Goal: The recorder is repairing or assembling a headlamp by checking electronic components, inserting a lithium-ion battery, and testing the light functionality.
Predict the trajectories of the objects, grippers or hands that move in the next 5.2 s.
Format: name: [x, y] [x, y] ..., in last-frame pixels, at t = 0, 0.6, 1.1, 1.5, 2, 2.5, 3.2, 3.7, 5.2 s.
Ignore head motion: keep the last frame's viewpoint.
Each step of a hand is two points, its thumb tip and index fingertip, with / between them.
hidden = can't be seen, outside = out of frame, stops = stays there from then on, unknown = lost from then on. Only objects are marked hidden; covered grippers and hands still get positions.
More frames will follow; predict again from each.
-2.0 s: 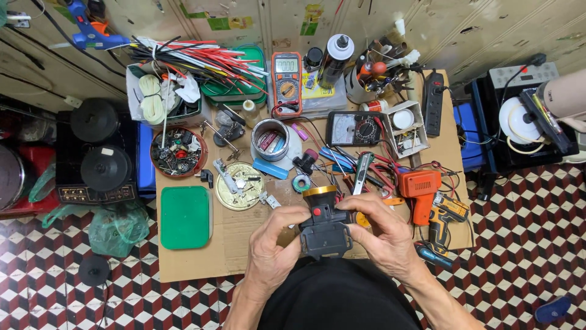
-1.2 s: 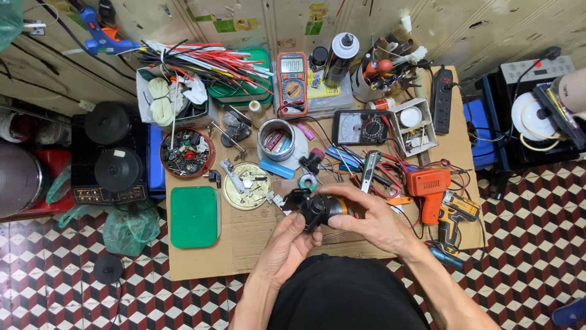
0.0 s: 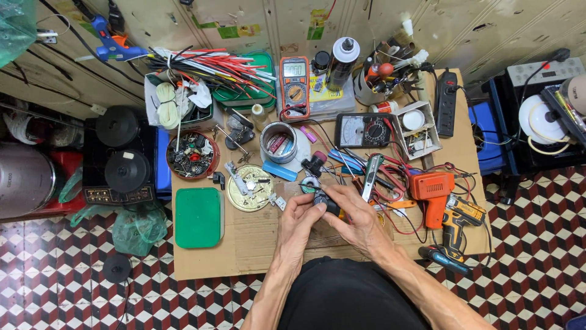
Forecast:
black headlamp with gold bezel: [325, 202] [327, 198] [330, 201] [329, 200] [326, 197] [329, 197] [348, 202] [349, 202] [343, 209]
left hand: [320, 206]/[314, 196] [313, 198]/[320, 200] [317, 202]/[322, 197] [320, 202]/[323, 194] [332, 208]/[323, 193] [324, 211]/[316, 197] [332, 220]/[326, 201] [331, 221]/[326, 204] [328, 222]/[326, 206]
right hand: [325, 218]/[325, 187] [325, 213]/[332, 184] [327, 215]/[333, 186] [328, 214]/[332, 185] [332, 214]/[333, 184] [359, 203]/[350, 180] [367, 204]/[359, 186] [366, 204]/[359, 185] [359, 216]/[358, 203]

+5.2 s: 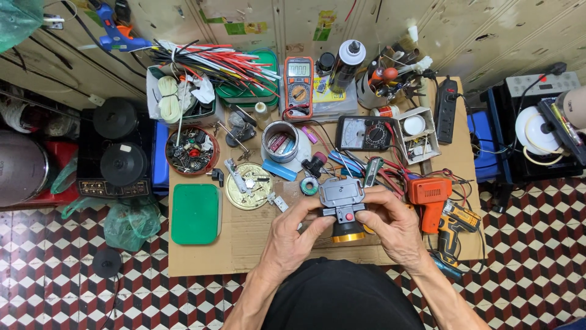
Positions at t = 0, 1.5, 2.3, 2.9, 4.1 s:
black headlamp with gold bezel: [344, 208] [327, 198] [317, 193] stops
left hand: [329, 221]/[327, 205] [316, 192]/[323, 193] [310, 192]/[319, 192] [308, 189]/[316, 191] [307, 189]/[312, 190]
right hand: [359, 216]/[358, 203] [343, 194]/[332, 182] [331, 188]/[323, 182] [333, 188]/[325, 182] [336, 204]/[333, 181]

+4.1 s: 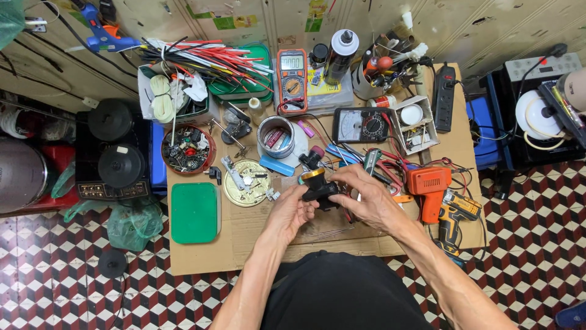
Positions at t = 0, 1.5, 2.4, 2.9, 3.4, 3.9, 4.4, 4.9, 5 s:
black headlamp with gold bezel: [319, 188] [332, 199] [335, 198] [326, 198] [323, 208] [323, 212] [292, 185] [292, 178] [293, 177]
left hand: [305, 185]/[310, 186] [329, 208]/[318, 189] [344, 209]/[337, 188] [316, 201]/[311, 188] [315, 209]/[314, 195] [322, 220]/[323, 196] [282, 198]/[294, 192] [283, 189]/[296, 187] [284, 189]/[298, 186]
right hand: [333, 201]/[329, 177] [352, 201]/[343, 188] [348, 204]/[333, 191] [342, 198]/[336, 186] [335, 206]/[330, 195] [330, 206]/[326, 198] [319, 196]/[311, 164] [315, 193]/[308, 164] [317, 190]/[311, 165]

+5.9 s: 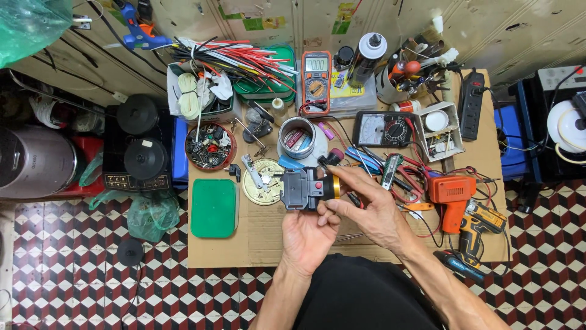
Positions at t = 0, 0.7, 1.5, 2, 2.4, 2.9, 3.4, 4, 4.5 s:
black headlamp with gold bezel: [309, 188] [305, 183] [310, 176] [317, 192] [324, 207] [325, 208] [286, 228] [249, 225] [241, 214]
left hand: [300, 195]/[318, 198] [300, 198]/[314, 189] [309, 189]/[307, 169] [313, 207]/[300, 181] [314, 213]/[306, 197] [317, 217]/[309, 203] [288, 233]/[279, 220] [248, 226]/[248, 220] [238, 213]/[244, 214]
right hand: [332, 208]/[329, 169] [334, 209]/[342, 185] [324, 199]/[327, 178] [342, 206]/[333, 185] [348, 213]/[342, 191] [350, 214]/[343, 193] [299, 228]/[297, 223] [268, 210]/[270, 207] [272, 179]/[275, 177]

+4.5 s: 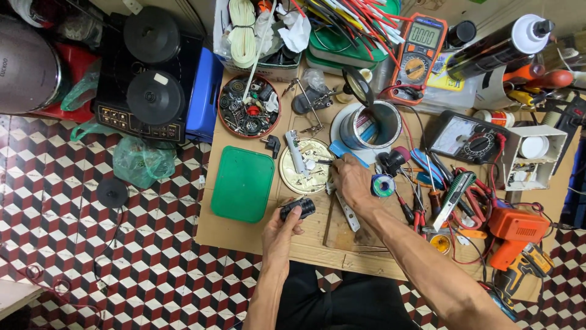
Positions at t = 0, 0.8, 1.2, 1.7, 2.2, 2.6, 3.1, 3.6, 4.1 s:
black headlamp with gold bezel: [298, 209] [298, 206] [298, 205] [336, 209] [397, 236] [414, 251] [410, 250] [407, 248] [405, 245]
thin metal pin tool: [325, 162] [331, 160] [350, 175] [383, 203] [434, 244] [436, 248] [438, 252] [440, 256] hidden
left hand: [298, 209]/[299, 208] [298, 205]/[300, 207] [298, 204]/[300, 207] [336, 209]/[335, 199] [399, 242]/[393, 220] [418, 263]/[409, 233] [415, 260]/[405, 234] [411, 251]/[403, 238] [411, 250]/[400, 232]
right hand: [332, 171]/[335, 168] [343, 171]/[343, 167] [349, 169]/[350, 173] [384, 199]/[379, 195] [440, 250]/[435, 242] [436, 257]/[436, 255] [433, 253]/[433, 253] [444, 255]/[439, 251] [427, 259]/[425, 254]

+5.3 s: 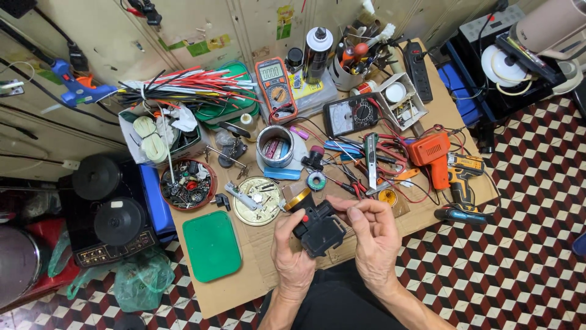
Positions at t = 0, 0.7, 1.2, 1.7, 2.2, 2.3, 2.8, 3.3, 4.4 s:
black headlamp with gold bezel: [314, 223] [288, 211] [293, 223] [300, 219] [296, 226] [297, 226] [315, 226] [319, 224] [318, 220]
thin metal pin tool: [337, 215] [334, 184] [318, 206] [326, 190] [327, 187] [327, 186] hidden hidden hidden
left hand: [323, 233]/[299, 213] [294, 218]/[280, 205] [292, 225]/[286, 216] [299, 217]/[297, 219] [295, 227]/[293, 227] [297, 226]/[294, 225] [307, 231]/[314, 214] [308, 226]/[310, 213] [316, 241]/[313, 215]
right hand: [354, 210]/[353, 205] [345, 192]/[341, 191] [324, 212]/[323, 202] [332, 211]/[336, 197] [328, 204]/[331, 196] [329, 204]/[332, 193] [345, 221]/[319, 222] [332, 231]/[317, 225] [328, 239]/[326, 214]

